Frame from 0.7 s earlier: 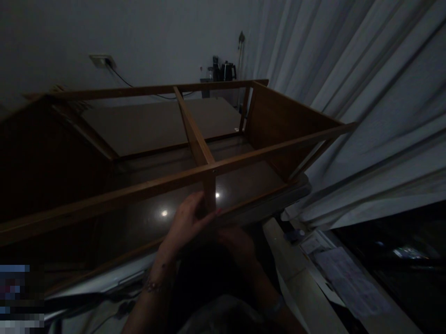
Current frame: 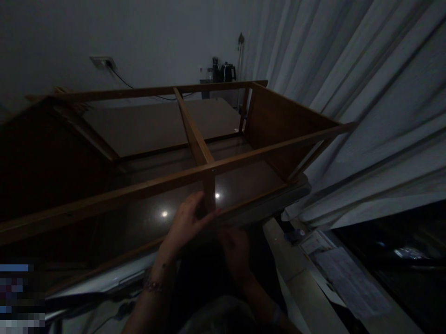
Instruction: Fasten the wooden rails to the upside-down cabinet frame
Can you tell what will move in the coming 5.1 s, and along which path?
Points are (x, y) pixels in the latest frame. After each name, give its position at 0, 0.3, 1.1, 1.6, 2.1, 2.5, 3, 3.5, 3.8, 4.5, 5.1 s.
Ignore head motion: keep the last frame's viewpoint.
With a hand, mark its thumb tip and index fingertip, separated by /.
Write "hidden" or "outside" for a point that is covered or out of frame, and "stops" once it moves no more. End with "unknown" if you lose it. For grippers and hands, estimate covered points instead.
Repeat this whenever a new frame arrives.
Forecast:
right hand: (222, 232)/(218, 233) (222, 235)/(215, 232) (212, 240)/(213, 233) (213, 237)/(215, 233) (215, 240)/(214, 238) (218, 236)/(217, 236) (216, 236)/(222, 240) (228, 231)/(219, 246) (225, 231)/(221, 237) (224, 234)/(220, 238) (222, 230)/(213, 242)

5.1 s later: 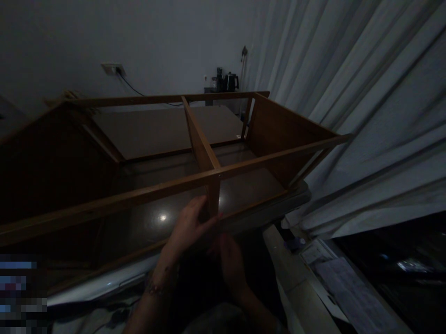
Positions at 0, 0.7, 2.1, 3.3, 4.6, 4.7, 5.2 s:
right hand: (223, 235)/(214, 246) (222, 235)/(216, 236) (219, 246)/(215, 233) stops

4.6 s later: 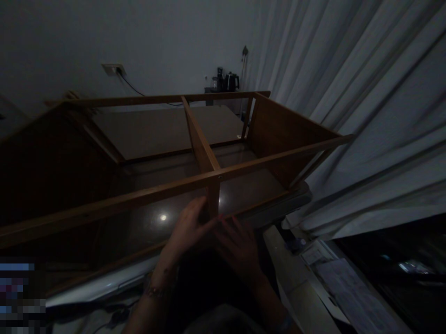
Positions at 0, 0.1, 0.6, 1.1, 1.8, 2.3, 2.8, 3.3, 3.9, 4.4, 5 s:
right hand: (219, 245)/(214, 233) (220, 245)/(214, 232) (218, 245)/(214, 234) (221, 243)/(217, 233) (222, 244)/(218, 243) (222, 238)/(220, 252) (219, 243)/(217, 239) (221, 249)/(215, 240) (224, 242)/(221, 241) (225, 240)/(222, 245) (221, 241)/(215, 239)

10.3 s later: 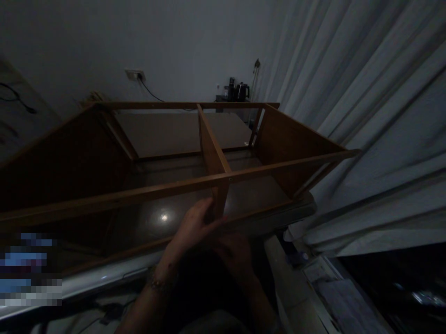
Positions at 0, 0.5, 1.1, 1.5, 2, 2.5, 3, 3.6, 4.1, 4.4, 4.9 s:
left hand: (223, 218)/(218, 204) (224, 218)/(218, 206) (224, 218)/(217, 207) (224, 222)/(216, 206) (224, 225)/(216, 212) (227, 227)/(219, 212) (226, 228)/(217, 214) (221, 225)/(218, 216) (219, 232)/(210, 218) (225, 221)/(214, 202) (223, 214)/(216, 204)
right hand: (216, 247)/(217, 242) (221, 248)/(219, 247) (217, 247)/(217, 247) (224, 249)/(222, 249) (231, 246)/(229, 248) (231, 251)/(231, 250) (229, 246)/(229, 245) (231, 247)/(230, 249) (225, 247)/(222, 250) stops

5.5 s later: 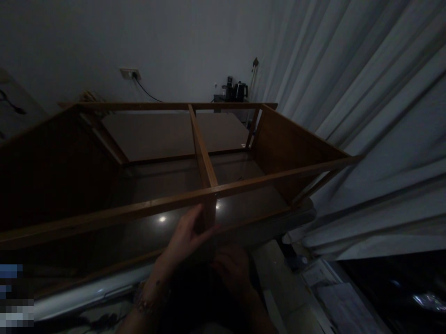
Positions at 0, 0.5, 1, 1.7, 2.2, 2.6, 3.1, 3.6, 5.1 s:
small metal hex key: hidden (212, 253) (211, 254) (211, 259) (211, 268) (213, 262) (213, 259) (211, 268) (210, 268)
right hand: (214, 260)/(213, 263) (214, 256)/(211, 261) (228, 251)/(221, 246) (215, 261)/(207, 254) (208, 267)/(207, 258) (218, 249)/(210, 246) (217, 257)/(213, 247) (218, 257)/(213, 253) (213, 262)/(209, 256)

